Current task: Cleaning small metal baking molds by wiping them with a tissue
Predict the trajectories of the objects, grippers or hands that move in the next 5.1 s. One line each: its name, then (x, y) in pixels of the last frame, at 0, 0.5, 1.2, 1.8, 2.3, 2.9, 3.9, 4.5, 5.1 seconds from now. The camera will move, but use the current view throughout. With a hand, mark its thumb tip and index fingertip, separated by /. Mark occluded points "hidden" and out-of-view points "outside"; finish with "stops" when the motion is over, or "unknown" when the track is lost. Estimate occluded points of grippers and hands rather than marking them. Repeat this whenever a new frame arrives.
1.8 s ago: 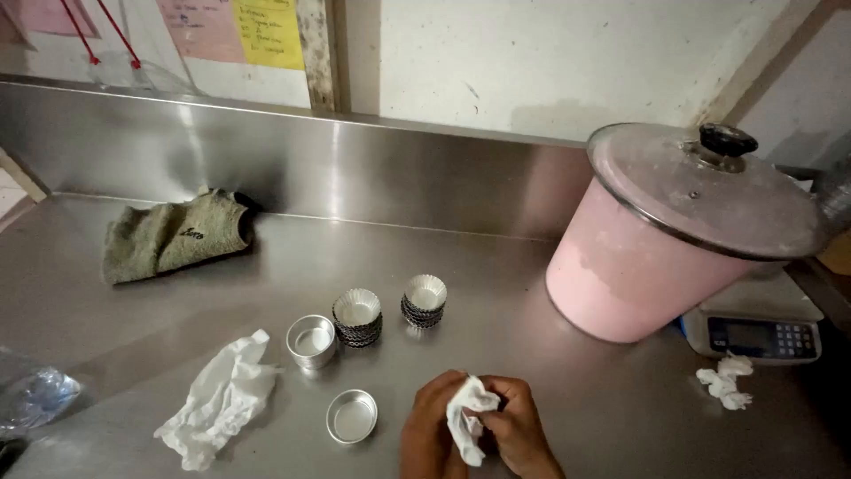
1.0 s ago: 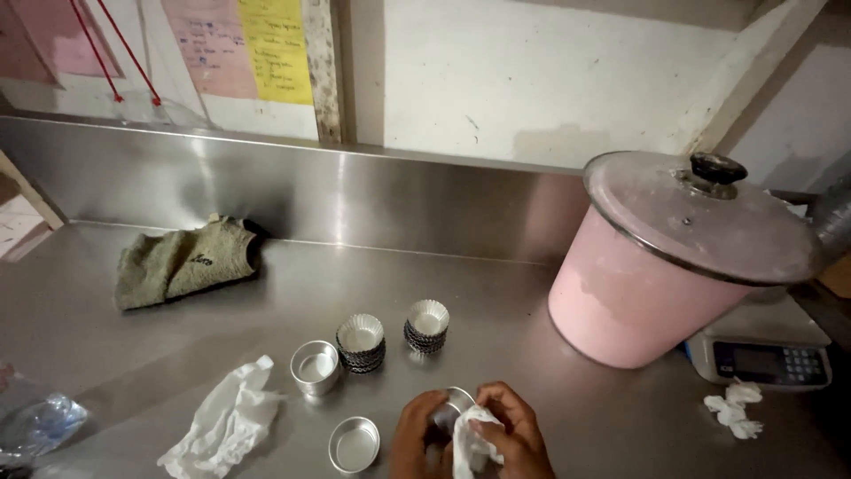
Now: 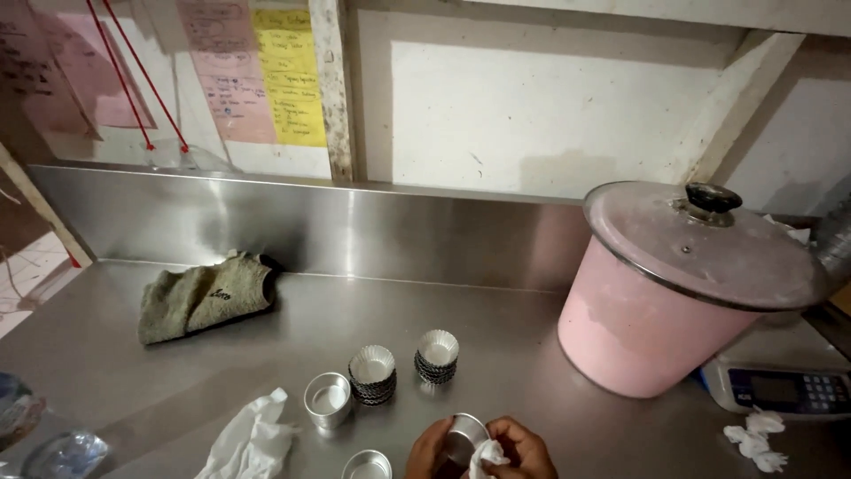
white wiping tissue: (487, 458) (490, 456) (481, 473) (481, 473) (489, 476) (492, 471) outside outside outside
small smooth metal baking mold: (464, 436) (469, 438) (464, 442) (467, 445) (475, 443) (469, 438) (465, 446) (468, 456) (464, 447)
left hand: (470, 467)/(448, 422) (470, 461)/(461, 419) (463, 457)/(438, 421) (482, 471)/(455, 420) (471, 472)/(466, 428) (474, 469)/(454, 426) (463, 472)/(447, 421) outside/(467, 430) (481, 471)/(452, 425)
right hand: (480, 466)/(484, 443) (483, 458)/(488, 454) (473, 465)/(481, 457) (481, 458)/(492, 464) (486, 463)/(491, 456) (487, 453)/(486, 440) (486, 473)/(481, 442) outside/(483, 453) (478, 468)/(484, 453)

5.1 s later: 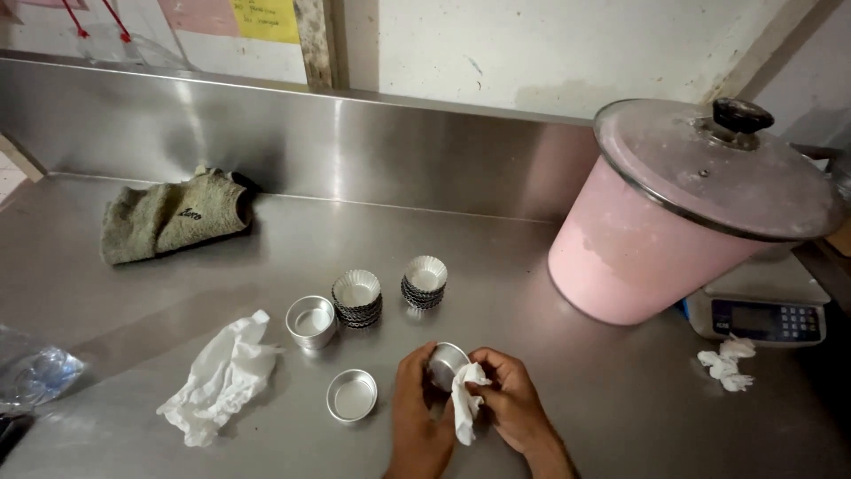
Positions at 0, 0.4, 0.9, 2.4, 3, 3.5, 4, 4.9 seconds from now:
left hand: (462, 388)/(435, 346) (444, 394)/(449, 343) (465, 402)/(465, 357) (460, 408)/(443, 350) (466, 400)/(446, 352) (469, 398)/(441, 350) (464, 393)/(435, 350) (468, 400)/(460, 358)

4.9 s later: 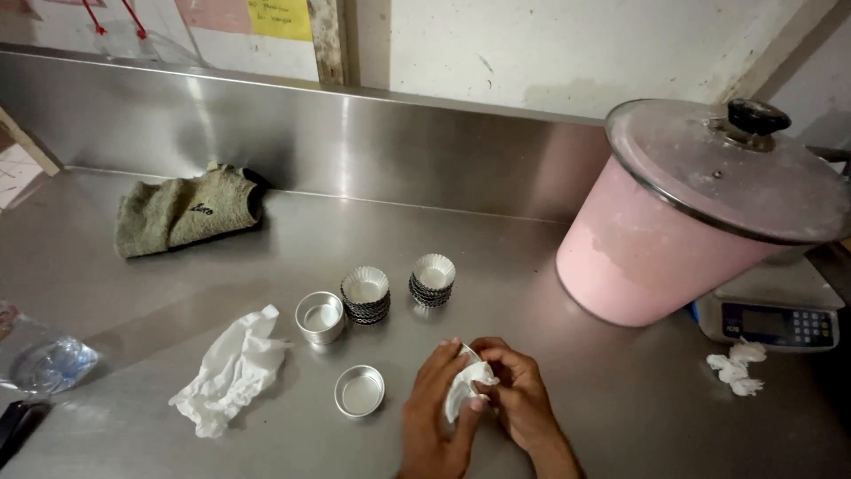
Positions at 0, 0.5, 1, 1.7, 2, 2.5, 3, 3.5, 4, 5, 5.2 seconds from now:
white wiping tissue: (468, 385) (472, 385) (474, 387) (472, 392) (470, 395) (471, 393) (486, 389) (488, 385) (487, 367) (490, 363) (488, 378)
small smooth metal baking mold: (468, 361) (466, 354) (467, 355) (469, 356) (468, 356) (465, 356) (469, 358) (458, 369) (450, 371) (467, 374) (471, 383)
left hand: (477, 398)/(469, 356) (479, 396)/(450, 339) (485, 403)/(473, 356) (488, 403)/(455, 343) (488, 404)/(460, 346) (482, 394)/(453, 341) (489, 403)/(459, 343) (465, 395)/(439, 350) (472, 390)/(440, 351) (469, 397)/(465, 354) (463, 415)/(482, 367)
right hand: (468, 386)/(473, 368) (473, 385)/(468, 349) (471, 386)/(471, 359) (476, 390)/(470, 348) (478, 390)/(474, 354) (470, 398)/(471, 374) (486, 376)/(470, 361) (480, 373)/(474, 355) (486, 354)/(499, 338) (486, 378)/(485, 341) (475, 384)/(475, 343)

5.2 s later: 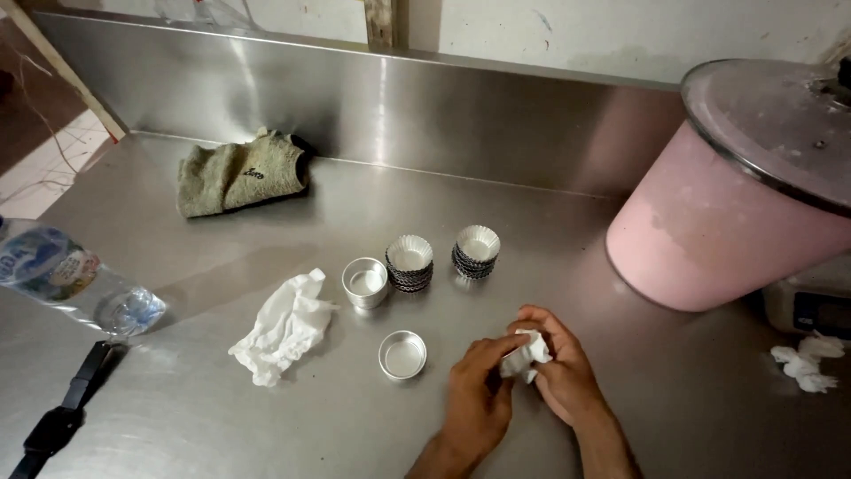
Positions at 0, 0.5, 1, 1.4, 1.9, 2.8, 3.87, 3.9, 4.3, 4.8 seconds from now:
white wiping tissue: (531, 353) (541, 346) (534, 345) (532, 346) (533, 343) (534, 344) (518, 365) (517, 362) (518, 370) (529, 353)
small smooth metal baking mold: (515, 357) (522, 332) (512, 329) (509, 326) (511, 321) (510, 320) (495, 337) (494, 335) (498, 336) (504, 349)
left hand: (506, 387)/(529, 341) (525, 373)/(507, 324) (517, 394)/(460, 360) (443, 374)/(361, 325) (422, 363)/(372, 318) outside/(521, 453) (499, 347)/(485, 314) (499, 347)/(485, 313) (499, 348)/(489, 314) (524, 362)/(501, 361)
right hand: (517, 357)/(519, 317) (539, 355)/(541, 313) (534, 352)/(535, 314) (534, 349)/(533, 317) (532, 343)/(535, 315) (532, 343)/(536, 316) (513, 362)/(522, 344) (512, 362)/(521, 343) (515, 365)/(512, 344) (526, 334)/(523, 324)

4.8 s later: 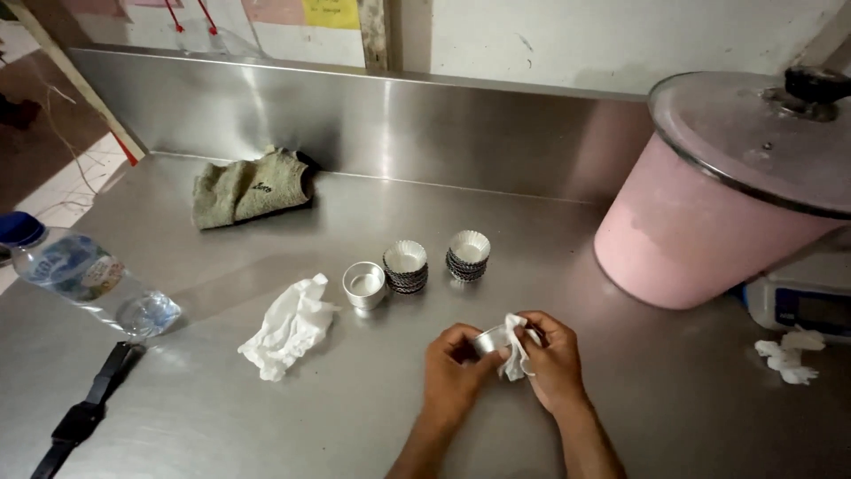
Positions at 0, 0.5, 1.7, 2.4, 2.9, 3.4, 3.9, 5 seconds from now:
white wiping tissue: (517, 347) (511, 354) (502, 347) stops
small smooth metal baking mold: (492, 342) (498, 330) (495, 322) (491, 325) (490, 325) (484, 323) (479, 318) (468, 320)
left hand: (508, 352)/(487, 351) (499, 343)/(501, 345) (498, 341)/(495, 354) (479, 332)/(489, 354) (477, 332)/(483, 355) (472, 334)/(483, 339) (470, 335)/(482, 328) (480, 332)/(479, 335)
right hand: (514, 329)/(511, 320) (503, 340)/(505, 313) (490, 350)/(501, 310) (487, 355)/(496, 313) (495, 359)/(497, 314) (487, 357)/(502, 326) (496, 342)/(497, 317) (494, 334)/(499, 338)

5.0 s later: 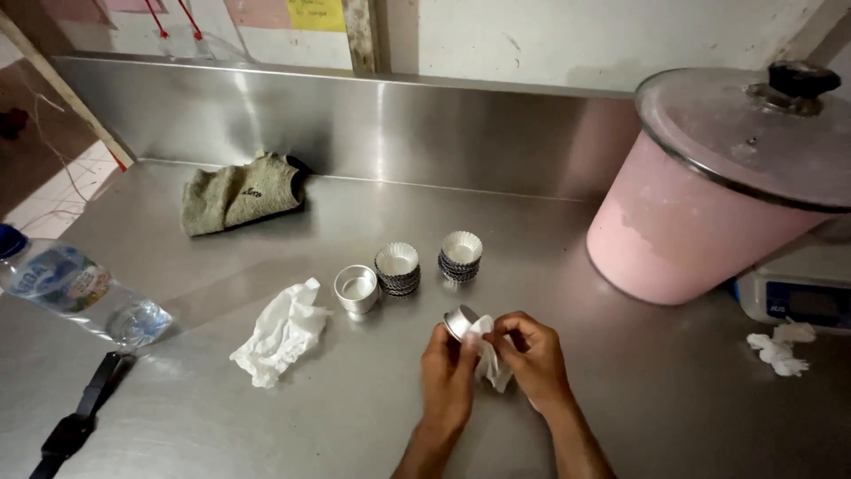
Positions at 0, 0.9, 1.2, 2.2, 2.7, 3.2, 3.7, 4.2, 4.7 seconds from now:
white wiping tissue: (489, 351) (478, 339) (482, 345) (478, 358) (484, 339) (494, 350) (488, 365) (475, 351) (466, 338)
small smooth metal baking mold: (460, 322) (422, 322) (424, 319) (435, 317) (451, 310) (477, 334) (463, 325) (450, 317) (438, 309)
left hand: (472, 334)/(471, 337) (429, 324)/(440, 332) (428, 322)/(437, 335) (435, 324)/(443, 322) (457, 336)/(455, 328) (467, 337)/(468, 352) (456, 333)/(460, 356) (432, 326)/(444, 326) (422, 321)/(435, 312)
right hand: (487, 335)/(491, 339) (509, 325)/(516, 328) (526, 317)/(524, 323) (479, 359)/(491, 325) (504, 337)/(504, 323) (511, 327)/(510, 316) (524, 345)/(525, 320) (512, 336)/(523, 316) (505, 320)/(518, 317)

